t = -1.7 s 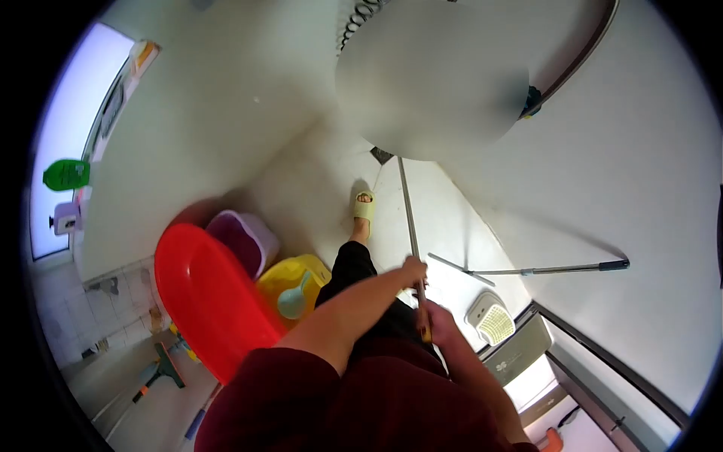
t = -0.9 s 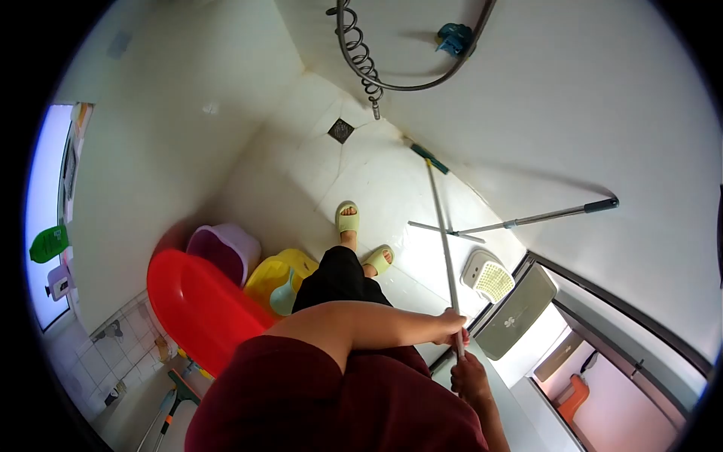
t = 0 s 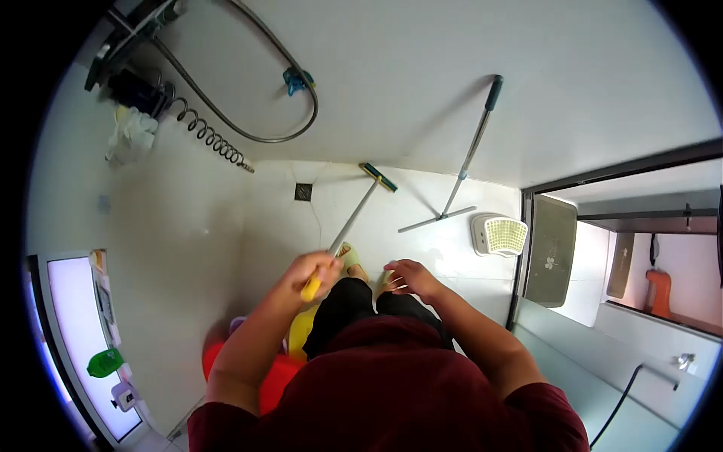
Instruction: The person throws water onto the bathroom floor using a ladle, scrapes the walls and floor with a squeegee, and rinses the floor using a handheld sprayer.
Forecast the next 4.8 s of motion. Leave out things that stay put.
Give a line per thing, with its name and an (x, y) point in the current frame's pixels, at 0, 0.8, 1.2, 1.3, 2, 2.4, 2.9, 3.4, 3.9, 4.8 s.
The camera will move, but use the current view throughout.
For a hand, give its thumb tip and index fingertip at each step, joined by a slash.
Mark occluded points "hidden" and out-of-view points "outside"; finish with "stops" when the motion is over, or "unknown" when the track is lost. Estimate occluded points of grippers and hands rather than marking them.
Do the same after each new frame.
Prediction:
long scrub brush with yellow grip and green-yellow head: (351, 221) (374, 200) (427, 182) (427, 176) (284, 187) (328, 201) (254, 216) (276, 231) (225, 213) (463, 199)
floor squeegee with teal grip and thin gray blade: (465, 167) (465, 167) (465, 167) (465, 167) (465, 167) (465, 167) (465, 167) (465, 167) (465, 167) (448, 141)
left hand: (333, 259)/(336, 261) (327, 233)/(333, 233) (419, 221)/(418, 217) (417, 222)/(417, 218) (242, 237)/(245, 229) (277, 254)/(287, 241) (208, 270)/(214, 268) (214, 266)/(223, 253) (151, 277)/(156, 275) (408, 239)/(408, 238)
right hand: (393, 266)/(386, 269) (364, 209)/(360, 209) (425, 196)/(422, 200) (422, 196)/(419, 199) (275, 201)/(275, 206) (337, 210)/(334, 215) (252, 228)/(251, 232) (305, 226)/(301, 229) (229, 219)/(223, 227) (494, 135)/(477, 139)

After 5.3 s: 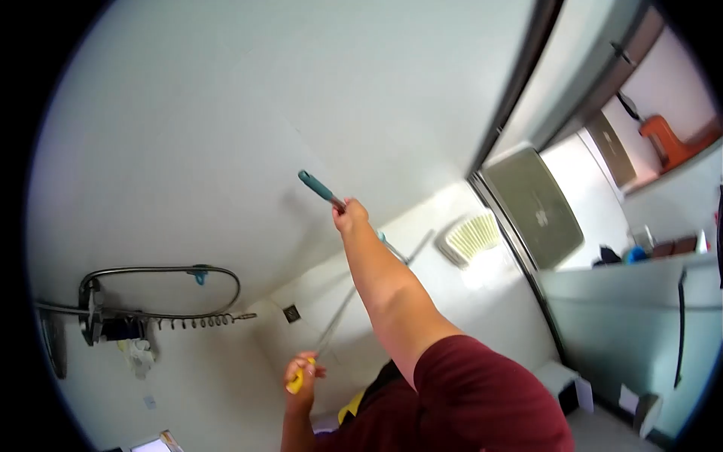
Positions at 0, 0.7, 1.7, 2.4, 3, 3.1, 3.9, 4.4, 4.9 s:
long scrub brush with yellow grip and green-yellow head: (334, 320) (339, 316) (431, 297) (499, 259) (492, 213) (484, 218) (427, 274) (375, 264) (235, 338)
floor squeegee with teal grip and thin gray blade: (378, 235) (514, 369) (571, 324) (560, 328) stops
left hand: (310, 368)/(310, 368) (303, 342)/(307, 345) (396, 329)/(396, 328) (534, 314)/(539, 304) (544, 254)/(534, 257) (534, 263)/(528, 268) (460, 317)/(450, 323) (384, 306)/(374, 314) (206, 372)/(212, 377)
right hand: (356, 196)/(350, 200) (539, 431)/(544, 413) (613, 323)/(615, 323) (478, 253)/(474, 261) (490, 220)/(490, 222) (485, 226)/(485, 228) (426, 264)/(426, 269) (389, 253)/(392, 259) (250, 333)/(251, 333)

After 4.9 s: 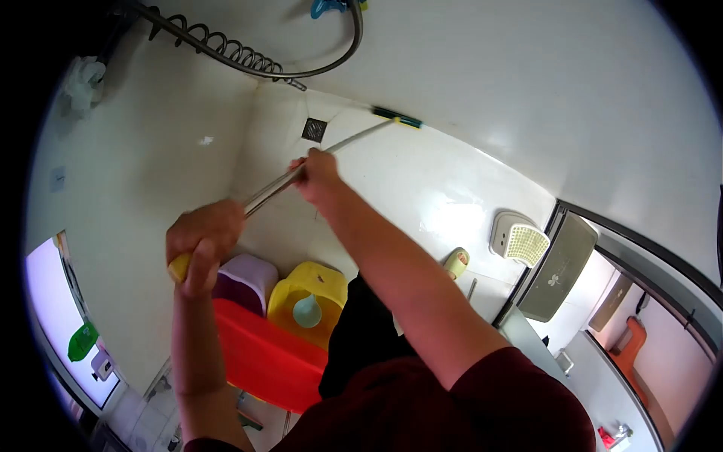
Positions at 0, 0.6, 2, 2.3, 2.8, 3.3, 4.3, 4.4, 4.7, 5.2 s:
long scrub brush with yellow grip and green-yellow head: (307, 165) (377, 220) (599, 288) (578, 287) (444, 301) (367, 335) (291, 290) (307, 258) (306, 236) (317, 227)
left hand: (219, 254)/(222, 261) (325, 337)/(311, 335) (607, 366)/(603, 358) (573, 363)/(572, 356) (453, 423)/(446, 418) (355, 440)/(347, 436) (308, 426)/(304, 419) (319, 384)/(318, 379) (314, 362)/(307, 341) (328, 340)/(320, 337)
right hand: (309, 153)/(309, 154) (386, 200)/(384, 209) (582, 266)/(582, 270) (560, 272)/(559, 274) (416, 271)/(418, 276) (378, 277)/(378, 285) (311, 236)/(313, 244) (325, 218)/(327, 225) (323, 217)/(324, 224) (329, 213)/(330, 218)

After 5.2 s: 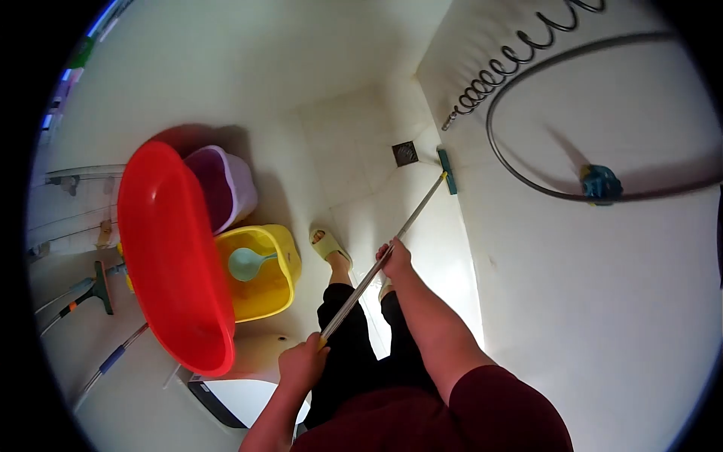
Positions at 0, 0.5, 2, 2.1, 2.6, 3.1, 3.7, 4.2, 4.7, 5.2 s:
long scrub brush with yellow grip and green-yellow head: (390, 250) (338, 199) (317, 204) (318, 202) (311, 216) (324, 231) (347, 240) (346, 250) (356, 258) (405, 299)
left hand: (326, 349)/(316, 338) (262, 295)/(260, 277) (214, 268)/(215, 251) (221, 267)/(222, 249) (177, 272)/(179, 257) (224, 264)/(228, 249) (246, 312)/(245, 291) (246, 298)/(249, 283) (246, 291)/(250, 273) (303, 314)/(309, 299)
right hand: (390, 240)/(387, 244) (357, 191)/(350, 195) (342, 206)/(334, 208) (347, 203)/(339, 205) (333, 224)/(324, 224) (359, 235)/(354, 237) (368, 235)/(363, 238) (373, 245)/(368, 249) (375, 258)/(374, 258) (416, 295)/(413, 297)

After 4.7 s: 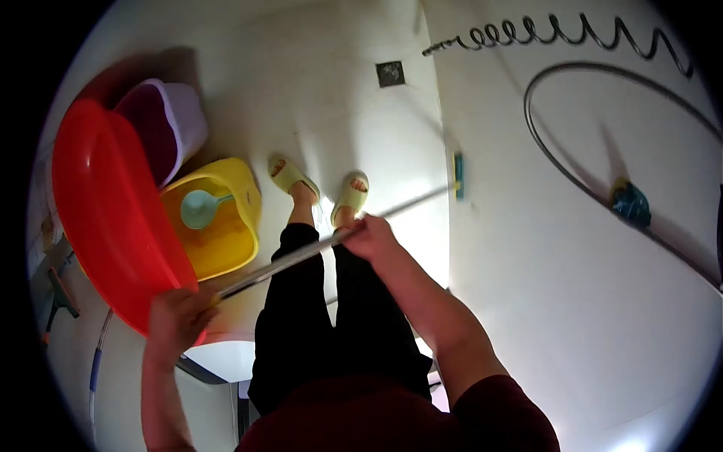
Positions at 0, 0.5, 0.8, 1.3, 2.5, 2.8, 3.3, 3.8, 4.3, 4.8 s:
long scrub brush with yellow grip and green-yellow head: (350, 232) (405, 275) (392, 260) (407, 278) (381, 293) (364, 292) (326, 124) (343, 141) (407, 421) outside
left hand: (217, 311)/(216, 289) (298, 330)/(302, 310) (280, 362)/(284, 342) (318, 345)/(325, 326) (236, 426)/(220, 414) (254, 398)/(241, 383) (265, 258)/(249, 237) (300, 302)/(285, 276) outside outside
right hand: (364, 215)/(362, 217) (405, 255)/(404, 259) (391, 236)/(390, 241) (412, 251)/(410, 254) (397, 242)/(392, 254) (393, 242)/(387, 249) (358, 85)/(357, 86) (327, 169)/(327, 174) (362, 307)/(348, 318) (484, 301)/(477, 307)

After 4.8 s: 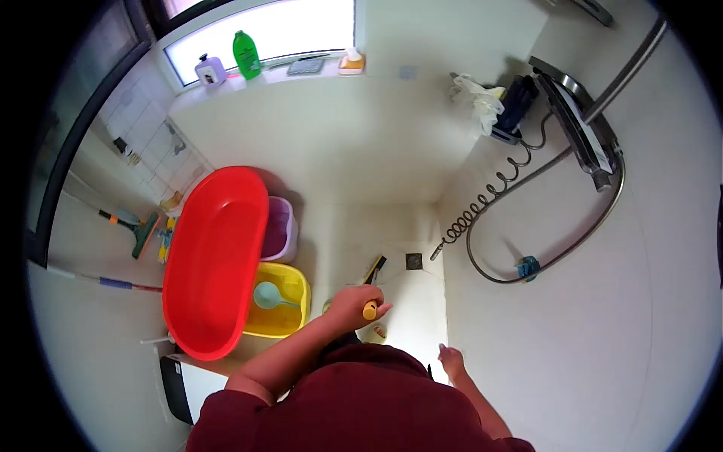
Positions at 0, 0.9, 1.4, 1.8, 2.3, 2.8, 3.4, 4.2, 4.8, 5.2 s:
long scrub brush with yellow grip and green-yellow head: (371, 287) (213, 258) (237, 233) (228, 166) (214, 183) (252, 184) (372, 186) (334, 194) (285, 206) (308, 225)
left hand: (383, 308)/(380, 304) (192, 272)/(200, 277) (98, 420)/(114, 421) (99, 399)/(127, 401) (132, 433)/(156, 421) (160, 385)/(179, 369) (256, 216)/(277, 223) (201, 294)/(200, 304) (224, 321)/(215, 309) (220, 312)/(220, 289)
right hand: (439, 346)/(437, 358) (346, 268)/(347, 279) (271, 214)/(266, 219) (256, 151)/(253, 154) (250, 156)/(246, 158) (269, 171)/(269, 170) (420, 164)/(417, 161) (327, 195)/(325, 194) (275, 212)/(272, 222) (313, 220)/(309, 225)

